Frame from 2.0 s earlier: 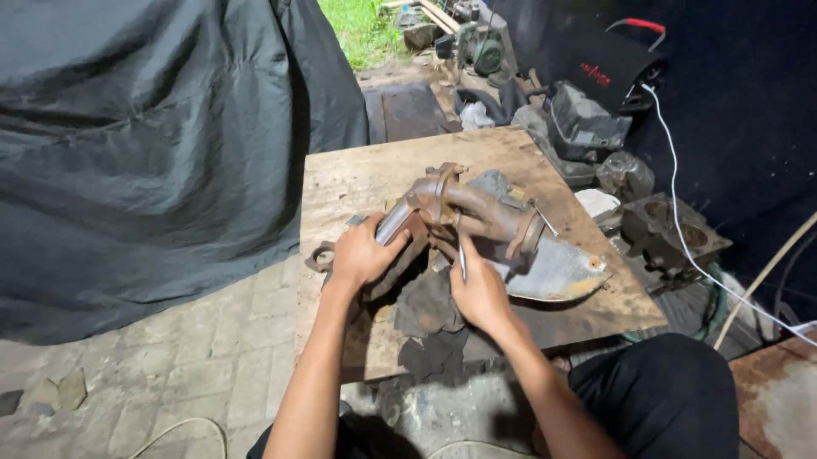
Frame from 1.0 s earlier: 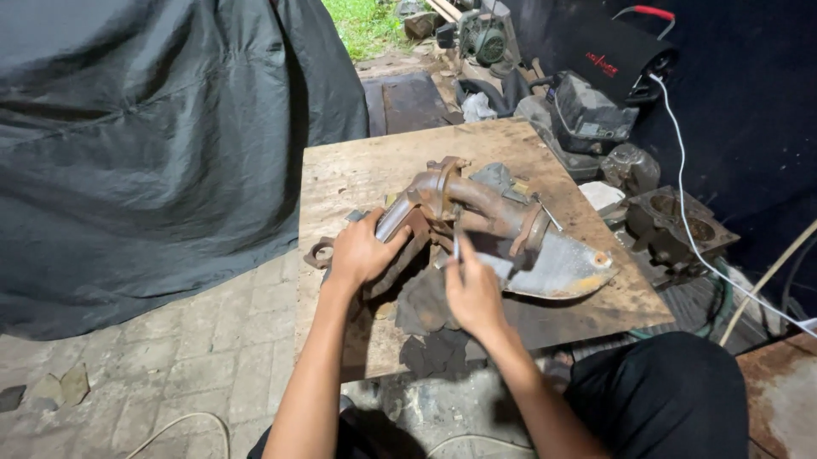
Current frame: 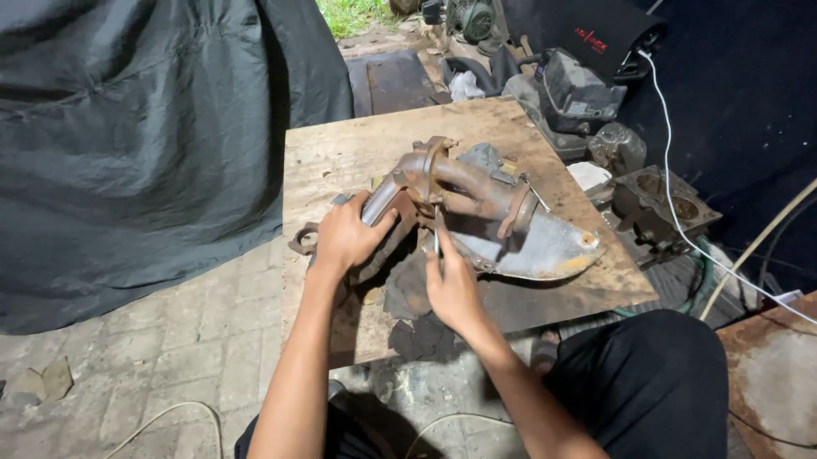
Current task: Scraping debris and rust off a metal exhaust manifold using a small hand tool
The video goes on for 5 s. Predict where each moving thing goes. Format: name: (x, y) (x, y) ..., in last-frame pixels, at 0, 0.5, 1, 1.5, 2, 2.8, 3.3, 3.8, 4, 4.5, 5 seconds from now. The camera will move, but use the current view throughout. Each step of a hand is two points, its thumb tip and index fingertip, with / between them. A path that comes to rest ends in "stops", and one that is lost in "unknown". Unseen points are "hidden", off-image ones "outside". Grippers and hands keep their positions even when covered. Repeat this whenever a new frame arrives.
small metal scraping tool: (438, 240) (452, 230) (449, 216) (442, 237) (449, 223) (450, 217) (445, 224) (445, 230) (449, 217) (439, 239) (449, 224)
right hand: (427, 257)/(432, 230) (433, 238)/(435, 207) (434, 231)/(439, 192) (432, 260)/(435, 215) (440, 248)/(443, 204) (443, 222)/(450, 195) (440, 234)/(444, 206) (440, 244)/(443, 216) (442, 240)/(447, 212) (443, 226)/(450, 201) (428, 258)/(436, 227)

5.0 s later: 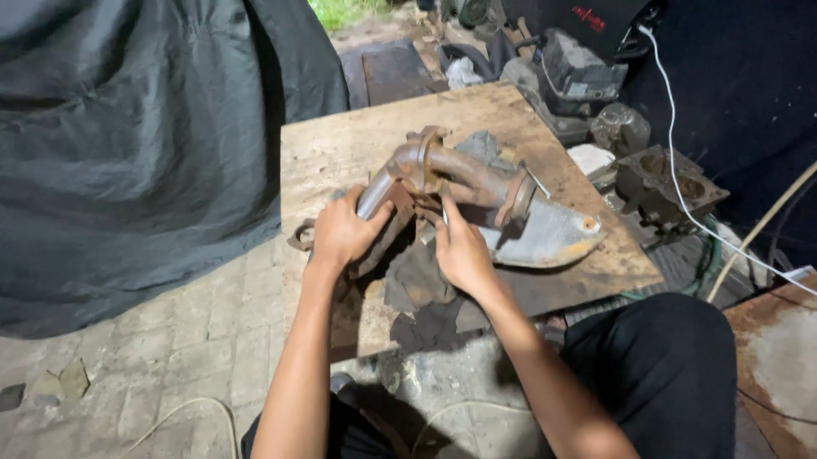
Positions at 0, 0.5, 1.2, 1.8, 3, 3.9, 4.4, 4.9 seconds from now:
right hand: (425, 250)/(432, 218) (428, 252)/(433, 221) (443, 212)/(446, 187) (446, 218)/(447, 186) (443, 231)/(445, 205) (435, 239)/(438, 206) (422, 246)/(432, 202) (426, 230)/(433, 202)

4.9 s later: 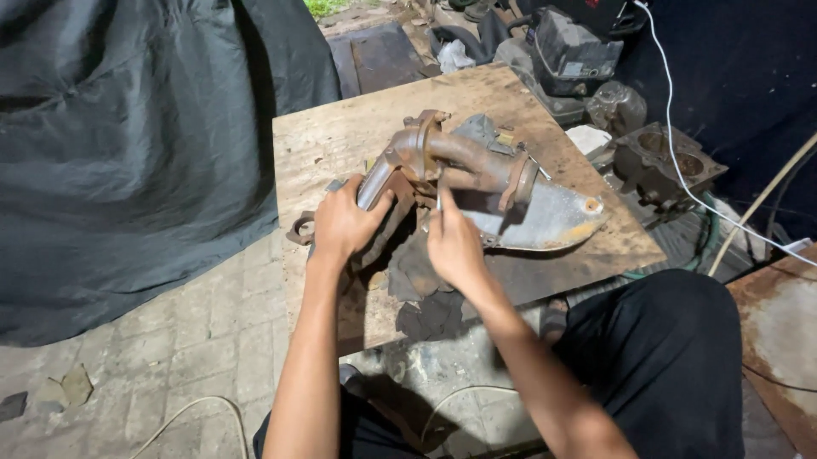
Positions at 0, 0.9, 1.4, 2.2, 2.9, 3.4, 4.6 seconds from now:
small metal scraping tool: (440, 204) (445, 196) (451, 198) (461, 205) (535, 158) (554, 146) (608, 119)
right hand: (428, 218)/(433, 190) (438, 214)/(443, 175) (446, 208)/(447, 172) (460, 222)/(459, 190) (547, 170)/(537, 156) (565, 164)/(553, 137) (598, 151)/(592, 125)

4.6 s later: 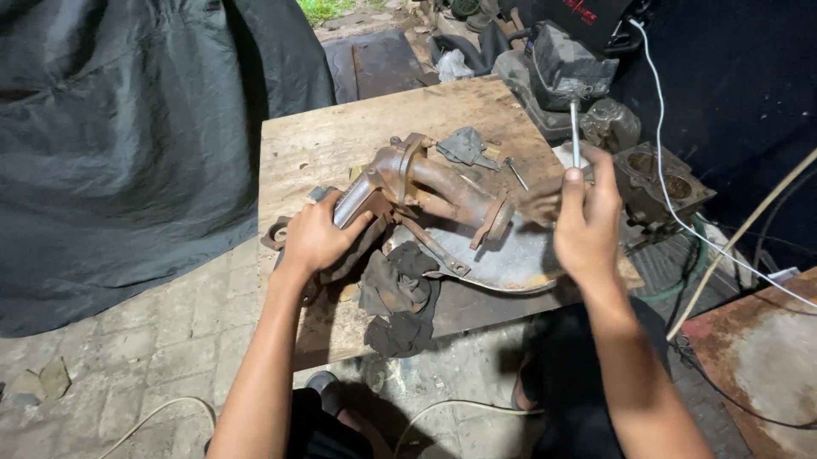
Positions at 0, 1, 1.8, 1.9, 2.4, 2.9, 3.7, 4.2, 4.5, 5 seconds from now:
small metal scraping tool: (576, 140) (406, 231) (401, 232) (405, 222) (403, 229) (401, 237) (405, 244) (447, 188) (425, 199) (422, 201)
right hand: (564, 171)/(560, 144) (405, 233)/(384, 235) (400, 241)/(379, 246) (406, 223)/(384, 230) (404, 235)/(385, 241) (401, 243)/(385, 253) (404, 253)/(400, 268) (458, 198)/(462, 203) (439, 229)/(434, 221) (451, 246)/(437, 219)

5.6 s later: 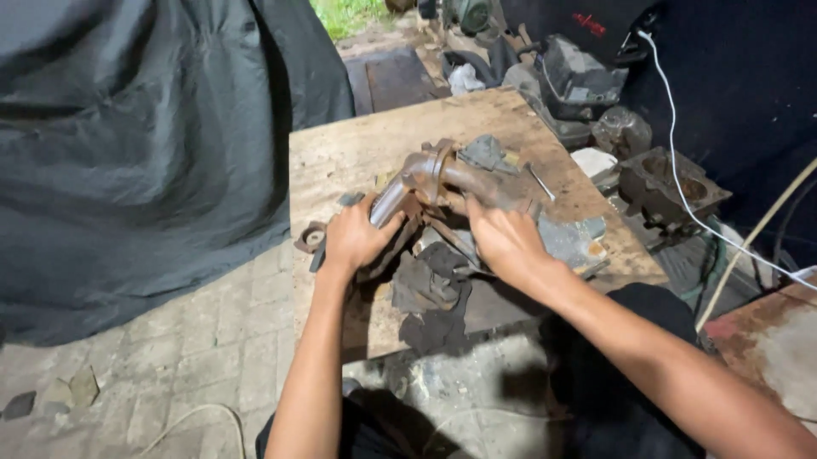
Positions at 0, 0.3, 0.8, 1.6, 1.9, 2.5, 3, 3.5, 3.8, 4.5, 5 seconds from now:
small metal scraping tool: (467, 201) (477, 215) (500, 212) (492, 176) (483, 191) (492, 173) (482, 191) (490, 181) (482, 186) (481, 189) (494, 175)
right hand: (485, 233)/(473, 207) (469, 234)/(473, 221) (491, 208)/(485, 213) (477, 168)/(467, 181) (471, 178)/(463, 193) (482, 165)/(474, 178) (467, 182)/(460, 193) (481, 171)/(470, 184) (470, 178)/(463, 191) (472, 175)/(469, 191) (479, 163)/(468, 175)

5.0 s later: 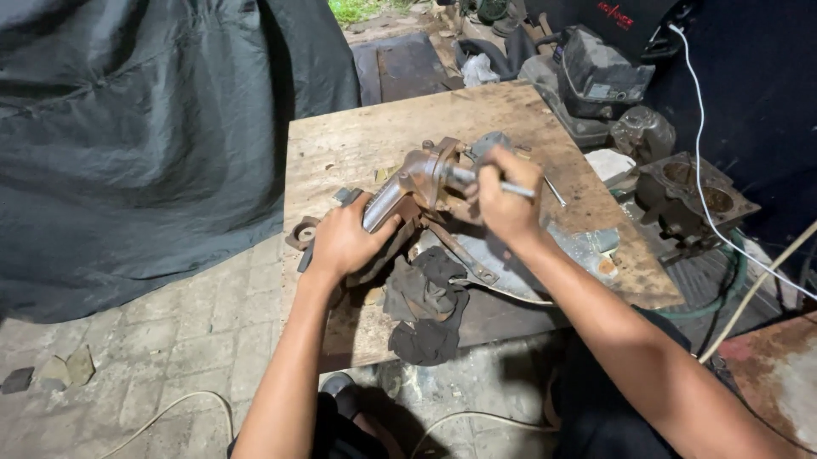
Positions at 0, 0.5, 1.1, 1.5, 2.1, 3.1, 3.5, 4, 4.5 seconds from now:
small metal scraping tool: (497, 182) (481, 197) (511, 152) (496, 176) (509, 165) (504, 177) (498, 180) (487, 203) (494, 187)
left hand: (403, 223)/(383, 213) (402, 222)/(383, 213) (403, 223)/(383, 213) (403, 226)/(383, 215) (402, 222)/(383, 210) (401, 222)/(384, 213) (349, 202)/(362, 221) (362, 199)/(368, 218) (371, 199)/(376, 211)
right hand: (482, 168)/(468, 181) (467, 185)/(459, 203) (496, 137)/(493, 126) (480, 162)/(476, 175) (503, 152)/(491, 140) (495, 161)/(483, 163) (491, 169)/(479, 179) (479, 188)/(474, 204) (485, 171)/(476, 186)

